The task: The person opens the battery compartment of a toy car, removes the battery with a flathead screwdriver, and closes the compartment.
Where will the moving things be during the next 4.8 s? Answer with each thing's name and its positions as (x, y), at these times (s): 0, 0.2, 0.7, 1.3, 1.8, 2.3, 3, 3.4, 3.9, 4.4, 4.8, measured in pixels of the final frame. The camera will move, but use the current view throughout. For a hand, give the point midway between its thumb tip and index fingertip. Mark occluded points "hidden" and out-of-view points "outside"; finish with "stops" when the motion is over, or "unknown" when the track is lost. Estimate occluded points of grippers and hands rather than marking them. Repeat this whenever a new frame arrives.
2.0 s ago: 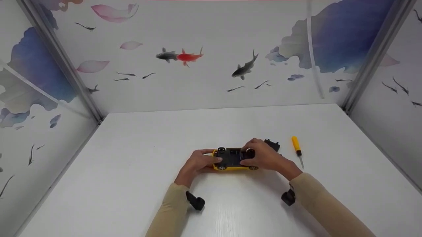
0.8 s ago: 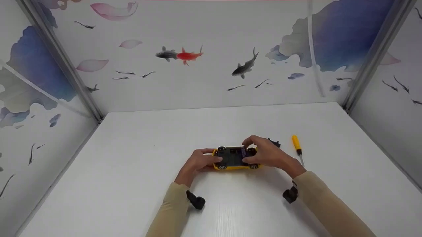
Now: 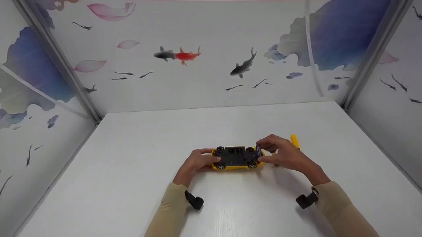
yellow toy car: (237, 158) (237, 158) (238, 158) (238, 158) (238, 158) (238, 157) (235, 154) (233, 146) (230, 138) (227, 133) (228, 132)
dark blue AA battery: (259, 151) (263, 148) (277, 148) (283, 152) (285, 157) stops
left hand: (221, 155) (221, 155) (220, 155) (221, 155) (221, 155) (220, 154) (217, 150) (215, 145) (213, 139) (214, 139) (218, 142)
right hand: (259, 153) (265, 151) (277, 149) (285, 153) (285, 159) (285, 157) (272, 149) (263, 147) (252, 141) (247, 130) (246, 128)

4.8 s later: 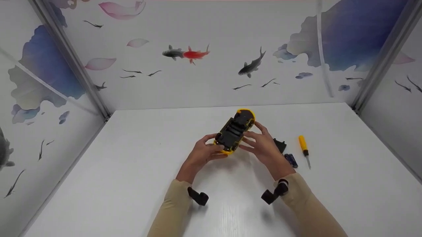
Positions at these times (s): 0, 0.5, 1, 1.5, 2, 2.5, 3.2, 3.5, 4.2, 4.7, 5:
yellow toy car: (235, 132) (235, 134) (236, 138) (230, 149) (230, 151) (230, 152) (228, 155) (229, 157) stops
right hand: (253, 128) (253, 129) (252, 132) (243, 138) (241, 140) (242, 141) (255, 133) (266, 131) (279, 137) (283, 142) (283, 144)

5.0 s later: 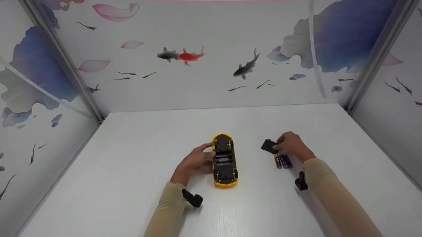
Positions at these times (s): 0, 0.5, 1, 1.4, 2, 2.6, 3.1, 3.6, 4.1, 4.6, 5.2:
black battery compartment cover: (270, 146) (269, 144) (265, 138) (258, 136) (244, 140) (229, 146) (225, 151) (225, 155) stops
right hand: (278, 145) (277, 139) (275, 132) (266, 129) (253, 132) (238, 139) (234, 143) (233, 147) stops

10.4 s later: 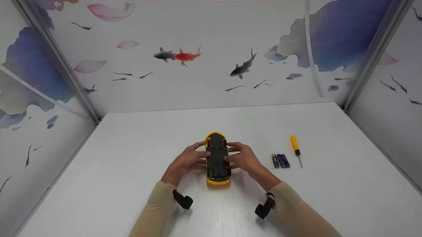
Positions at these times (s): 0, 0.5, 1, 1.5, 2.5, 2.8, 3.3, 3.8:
yellow toy car: (218, 159) (216, 157) (214, 158) (212, 156) (208, 153) (206, 152) (198, 155) (190, 153)
left hand: (212, 147) (206, 144) (210, 150) (212, 150) (205, 153) (202, 153) (196, 155) (188, 152)
right hand: (229, 151) (223, 153) (217, 154) (217, 152) (219, 147) (215, 148) (209, 152) (203, 150)

